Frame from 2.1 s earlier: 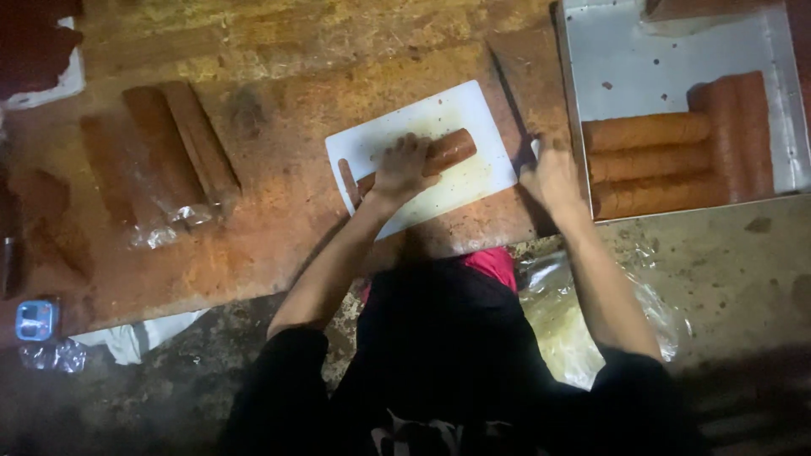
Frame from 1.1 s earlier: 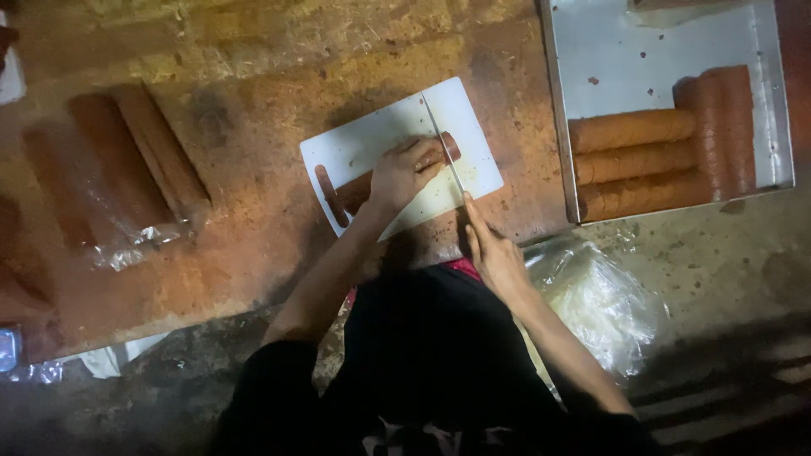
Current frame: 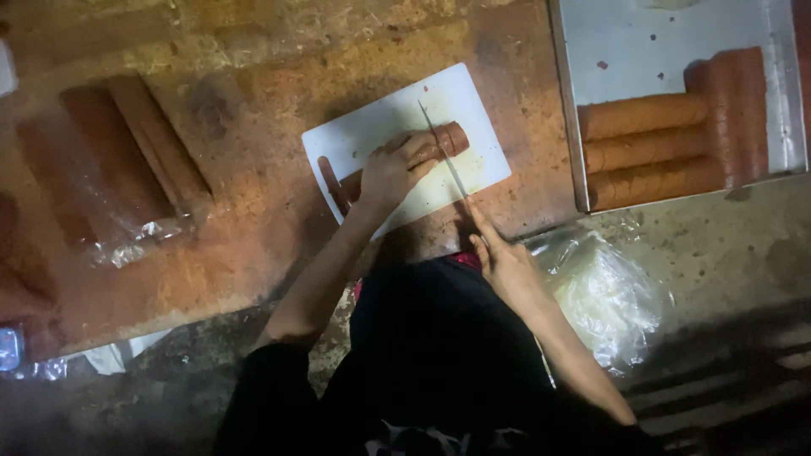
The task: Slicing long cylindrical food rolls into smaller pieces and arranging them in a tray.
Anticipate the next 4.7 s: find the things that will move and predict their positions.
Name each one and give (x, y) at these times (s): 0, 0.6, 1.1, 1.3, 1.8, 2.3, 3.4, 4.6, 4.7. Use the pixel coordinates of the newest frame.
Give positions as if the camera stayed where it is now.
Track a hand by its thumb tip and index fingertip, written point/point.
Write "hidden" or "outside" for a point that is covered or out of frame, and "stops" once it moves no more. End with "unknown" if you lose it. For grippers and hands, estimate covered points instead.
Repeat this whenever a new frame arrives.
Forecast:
white-handled kitchen knife: (454, 175) (451, 195) (441, 176) (433, 168) (434, 184) (441, 200) (438, 225) (421, 226) (428, 233)
left hand: (435, 158)/(431, 141) (427, 163)/(423, 142) (420, 167)/(420, 145) (419, 168)/(418, 147) (419, 163)/(415, 142) (406, 173)/(401, 151) (400, 184)/(394, 162) (397, 184)/(385, 153) (389, 190)/(377, 159)
right hand: (469, 238)/(463, 200) (456, 244)/(455, 205) (462, 247)/(458, 212) (452, 239)/(448, 198) (444, 239)/(443, 203) (458, 274)/(457, 236) (456, 296)/(452, 251) (444, 290)/(438, 248) (452, 299)/(445, 256)

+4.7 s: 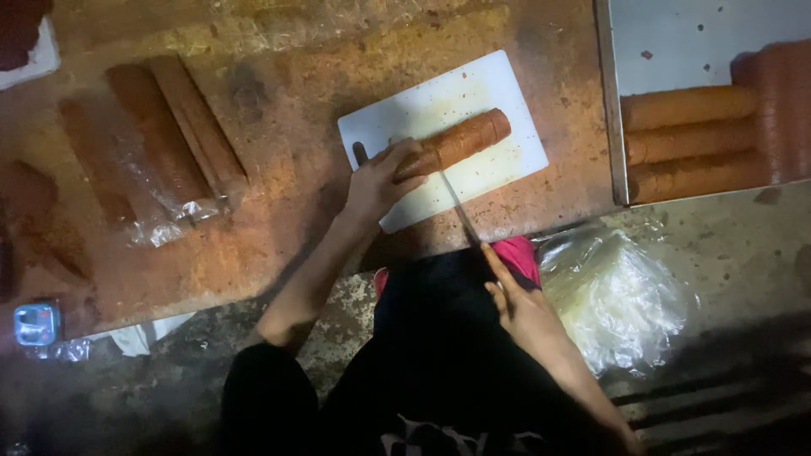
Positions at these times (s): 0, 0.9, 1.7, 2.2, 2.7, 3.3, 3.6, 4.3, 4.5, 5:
white-handled kitchen knife: (466, 222) (433, 193) (409, 164) (432, 220) (438, 197) (386, 161) (418, 218) (534, 82) (537, 103) (537, 103)
brown cylindrical food roll: (438, 149) (439, 149) (439, 148) (440, 150) (436, 151) (439, 151) (441, 152) (441, 151) (430, 155) outside
left hand: (425, 178)/(416, 146) (424, 174)/(411, 147) (408, 184)/(405, 163) (408, 181)/(400, 159) (392, 188)/(389, 168) (393, 190)/(393, 178) (393, 186)/(389, 168) (407, 187)/(394, 154) (403, 193)/(394, 151) (750, 53)/outside
right hand: (489, 289)/(483, 245) (449, 254)/(445, 215) (426, 223)/(417, 184) (454, 278)/(447, 240) (467, 279)/(457, 229) (400, 211)/(395, 179) (442, 270)/(432, 238) (525, 164)/(543, 107) (472, 160)/(476, 114) (810, 123)/outside

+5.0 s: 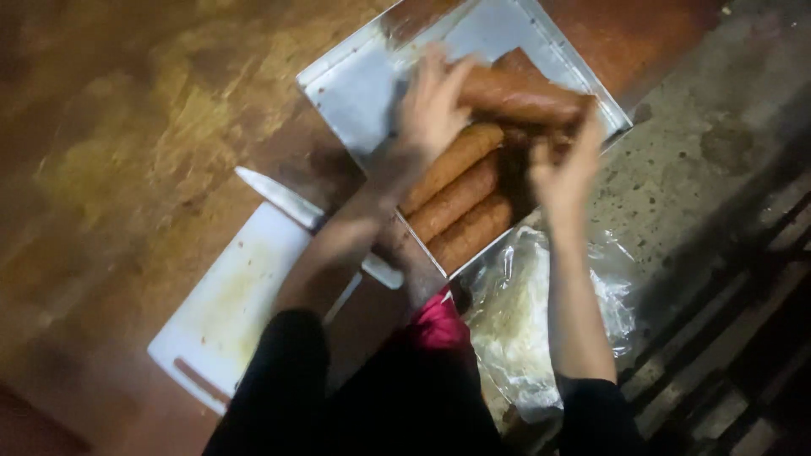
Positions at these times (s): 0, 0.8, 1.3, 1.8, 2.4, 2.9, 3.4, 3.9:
brown cylindrical food roll: (522, 99) (571, 82) (574, 97) stops
brown cylindrical food roll: (418, 15) (418, 15) (413, 7) (450, 23) (223, 392) (252, 362) (254, 317) (257, 333)
clear plastic wrapper sheet: (428, 32) (428, 32) (419, 15) (463, 34) (267, 374) (563, 233) (544, 313) hidden
left hand: (464, 105)/(479, 58) (557, 31)/(548, 26) (453, 4)/outside (437, 79)/(421, 21) (231, 380)/(217, 352) (278, 362)/(260, 325) (297, 298)/(254, 288) (307, 310)/(277, 282)
right hand: (541, 145)/(591, 104) (596, 158)/(662, 132) (537, 311)/(555, 297) (522, 272)/(520, 259) (265, 326)/(259, 336) (612, 275)/(610, 270) (538, 345)/(563, 343) (361, 273)/(352, 234)

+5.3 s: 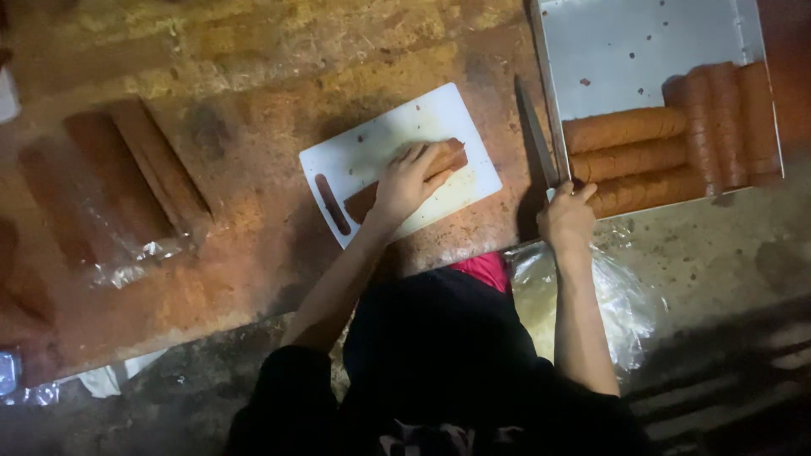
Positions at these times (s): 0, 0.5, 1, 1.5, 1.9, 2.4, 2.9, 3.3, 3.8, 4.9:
white-handled kitchen knife: (544, 158) (529, 178) (489, 172) (455, 167) (433, 129) (466, 205) (446, 178) (423, 140) (465, 216) (448, 225)
square metal tray: (659, 96) (643, 105) (634, 116) stops
left hand: (450, 171)/(446, 147) (448, 174)/(442, 151) (448, 173)/(446, 153) (446, 174)/(441, 159) (444, 172)/(438, 156) (447, 171)/(434, 146) (437, 179)/(428, 157) (432, 176)/(429, 162) (424, 189)/(420, 161) (419, 183)/(413, 163)
right hand: (546, 206)/(564, 194) (534, 221)/(553, 213) (490, 224)/(512, 205) (472, 225)/(466, 192) (448, 183)/(443, 150) (484, 268)/(480, 229) (465, 245)/(460, 209) (439, 202)/(435, 167) (477, 280)/(476, 239) (463, 282)/(460, 245)

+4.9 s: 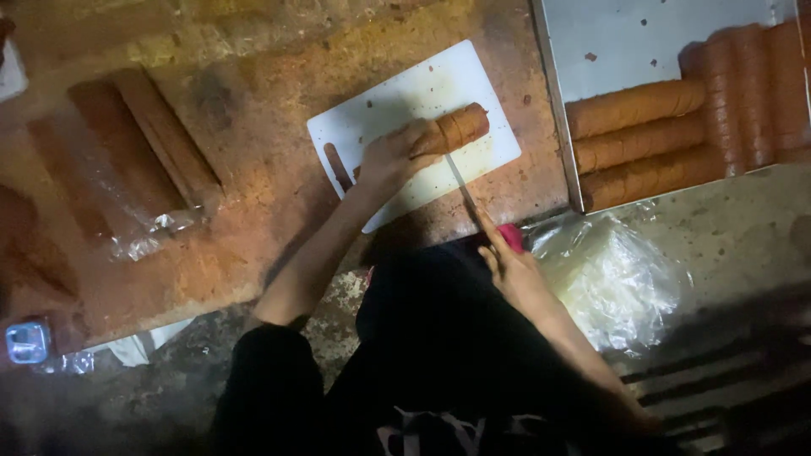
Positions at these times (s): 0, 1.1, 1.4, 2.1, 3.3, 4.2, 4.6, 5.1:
white-handled kitchen knife: (466, 194) (446, 191) (455, 192) (401, 120) (386, 132) (420, 209) (367, 135) (430, 236)
left hand: (436, 150)/(430, 128) (427, 153)/(421, 132) (414, 167)/(410, 142) (414, 166)/(406, 145) (404, 173)/(396, 151) (390, 191)/(387, 160) (387, 186)/(388, 163) (390, 190)/(378, 161)
right hand: (482, 254)/(480, 215) (461, 248)/(456, 207) (480, 270)/(475, 228) (423, 191)/(415, 149) (410, 186)/(402, 155) (451, 273)/(438, 232) (396, 194)/(385, 160) (463, 300)/(448, 254)

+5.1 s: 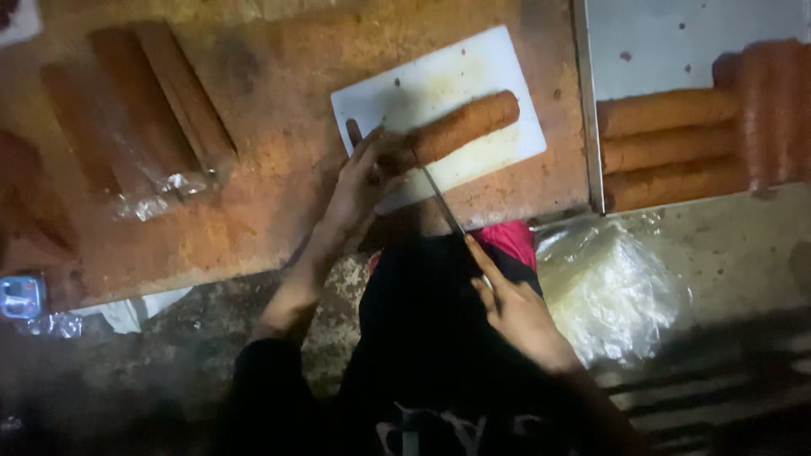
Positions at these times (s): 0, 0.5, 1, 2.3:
white-handled kitchen knife: (451, 218) (413, 177) (422, 194) hidden
brown cylindrical food roll: (447, 133) (447, 130) (449, 126) outside
left hand: (412, 168)/(404, 136) (389, 165)/(395, 150) (398, 160)/(392, 136) outside
right hand: (478, 286)/(468, 238) (430, 232)/(420, 192) (441, 254)/(436, 216) (583, 87)/(648, 65)

